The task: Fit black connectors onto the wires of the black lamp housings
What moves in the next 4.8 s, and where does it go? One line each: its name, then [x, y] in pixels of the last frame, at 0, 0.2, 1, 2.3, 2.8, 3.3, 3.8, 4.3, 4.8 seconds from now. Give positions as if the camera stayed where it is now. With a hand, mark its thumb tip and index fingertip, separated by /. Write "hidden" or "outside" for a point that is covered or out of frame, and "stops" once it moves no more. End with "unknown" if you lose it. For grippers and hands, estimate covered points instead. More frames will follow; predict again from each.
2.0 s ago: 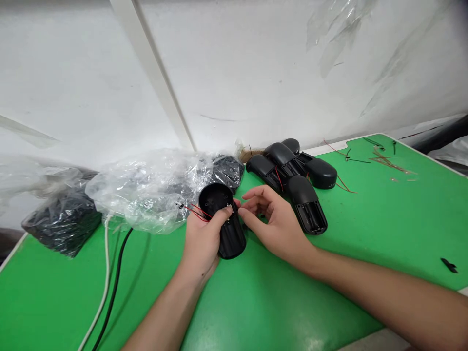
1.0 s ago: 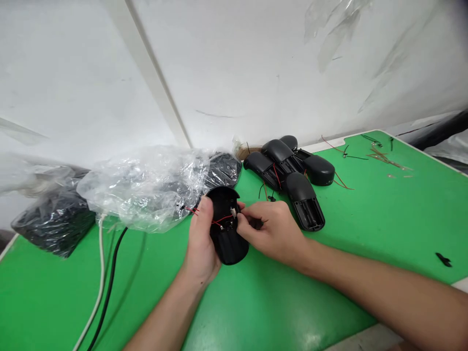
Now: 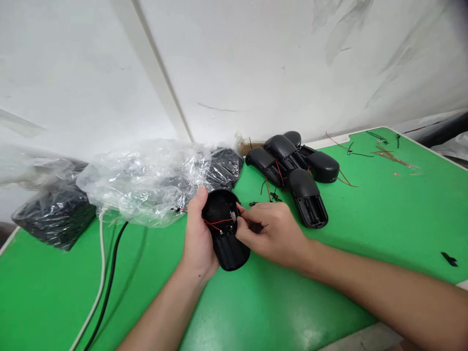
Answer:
black lamp housing with wires: [227, 230] [227, 230] [228, 233] [226, 234] [229, 237] [232, 240] [221, 238] [225, 241] [226, 240]
left hand: [204, 186]/[235, 204] [205, 188]/[235, 202] [208, 188]/[232, 206] [202, 187]/[228, 199] [206, 190]/[231, 202] [207, 192]/[235, 206] [192, 190]/[227, 202] [198, 192]/[234, 206] [199, 192]/[234, 204]
right hand: [240, 222]/[252, 234] [241, 222]/[251, 235] [243, 224]/[256, 239] [242, 227]/[256, 235] [244, 229]/[260, 241] [246, 229]/[260, 244] [238, 232]/[248, 241] [243, 233]/[248, 245] [244, 231]/[251, 247]

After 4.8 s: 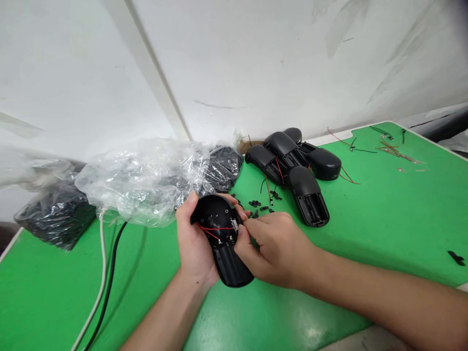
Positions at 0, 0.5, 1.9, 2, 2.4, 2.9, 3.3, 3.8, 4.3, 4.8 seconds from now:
black lamp housing with wires: [224, 240] [224, 222] [220, 231] [222, 235] [232, 232] [237, 226] stops
left hand: [196, 191]/[232, 203] [212, 197]/[204, 182] [197, 185]/[203, 191] [197, 186]/[205, 192] [211, 191]/[217, 192] [222, 197]/[221, 197] [224, 201]/[220, 199] [223, 200]/[220, 199] [223, 197]/[221, 198] [221, 200]/[220, 197]
right hand: [243, 230]/[250, 246] [232, 212]/[233, 230] [229, 209]/[223, 216] [233, 202]/[218, 216] [238, 204]/[216, 238] [238, 193]/[226, 232] [237, 194]/[227, 231] [237, 197]/[228, 233] [238, 198]/[225, 229] [238, 193]/[227, 236]

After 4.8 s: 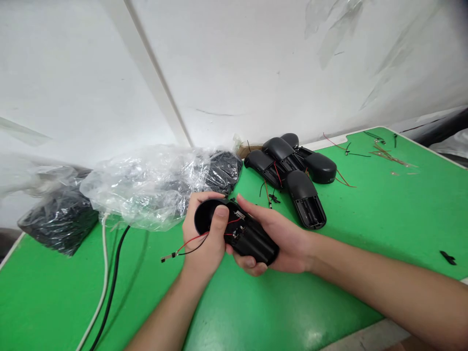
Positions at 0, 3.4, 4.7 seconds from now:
black lamp housing with wires: [305, 199] [305, 199] [259, 176]
left hand: [222, 205]/[221, 201] [206, 189]/[220, 207] [221, 198]/[231, 201]

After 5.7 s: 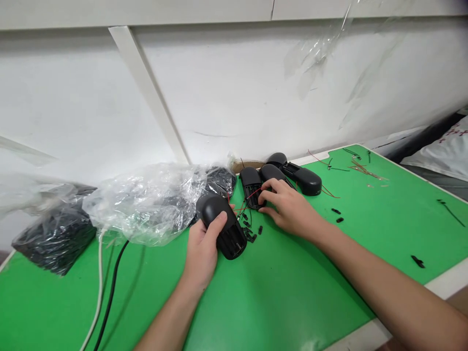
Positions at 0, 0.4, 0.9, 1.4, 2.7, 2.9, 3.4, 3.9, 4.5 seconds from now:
black lamp housing with wires: [222, 225] [230, 237] [203, 235] [207, 229] [241, 192] [235, 201] [235, 220] [242, 222] [243, 227]
left hand: [224, 212]/[230, 206] [233, 221]/[242, 218] [191, 214]/[216, 214] [191, 205]/[206, 194] [226, 227]/[227, 205] [228, 227]/[217, 196] [219, 218]/[216, 220] [233, 222]/[233, 226] [237, 225]/[238, 226]
right hand: [263, 207]/[263, 205] [267, 197]/[264, 193] [270, 199]/[266, 196] [272, 191]/[272, 193] [258, 210]/[247, 190] [253, 216]/[241, 198] [251, 245]/[232, 205] [250, 225]/[230, 215] [250, 212]/[230, 216]

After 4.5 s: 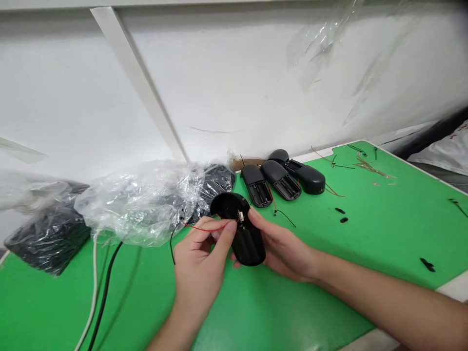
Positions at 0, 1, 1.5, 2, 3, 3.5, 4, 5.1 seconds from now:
black lamp housing with wires: [241, 228] [238, 231] [237, 233] [237, 236] [237, 237] [235, 238] [236, 236] [212, 225]
left hand: [235, 226]/[236, 227] [238, 230]/[214, 252] [240, 233]/[215, 256] [240, 233]/[216, 254] [241, 234]/[225, 260] [240, 233]/[226, 260] [243, 227]/[225, 217] [219, 212]/[209, 211]
right hand: [248, 212]/[228, 216] [247, 219]/[227, 212] [246, 220]/[226, 211] [246, 221]/[226, 211] [248, 222]/[224, 209] [247, 222]/[224, 210] [250, 219]/[227, 206] [419, 248]/[398, 221]

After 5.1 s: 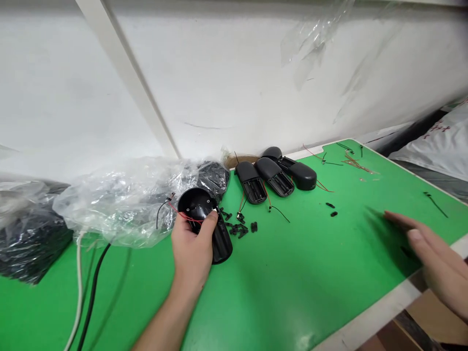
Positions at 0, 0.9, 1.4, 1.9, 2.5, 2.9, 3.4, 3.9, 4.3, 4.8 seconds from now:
black lamp housing with wires: [207, 224] [208, 225] [205, 225] [203, 225] [187, 223] [187, 223] [187, 223] [177, 223] stops
small black connector pieces: [407, 253] hidden hidden [270, 257] hidden hidden hidden hidden hidden hidden
left hand: [214, 211]/[204, 210] [216, 212]/[205, 211] [212, 210]/[202, 209] [209, 210]/[200, 211] [191, 208]/[182, 210] [192, 208]/[183, 210] [192, 209]/[183, 210] [183, 209]/[173, 214] stops
right hand: [400, 238]/[383, 214] [277, 269]/[262, 233] [239, 236]/[231, 205] [268, 279]/[255, 230] [224, 274]/[223, 215] [218, 248]/[221, 205] [220, 246]/[218, 214] [219, 248]/[213, 221] [219, 249]/[212, 221] [210, 240]/[212, 230]

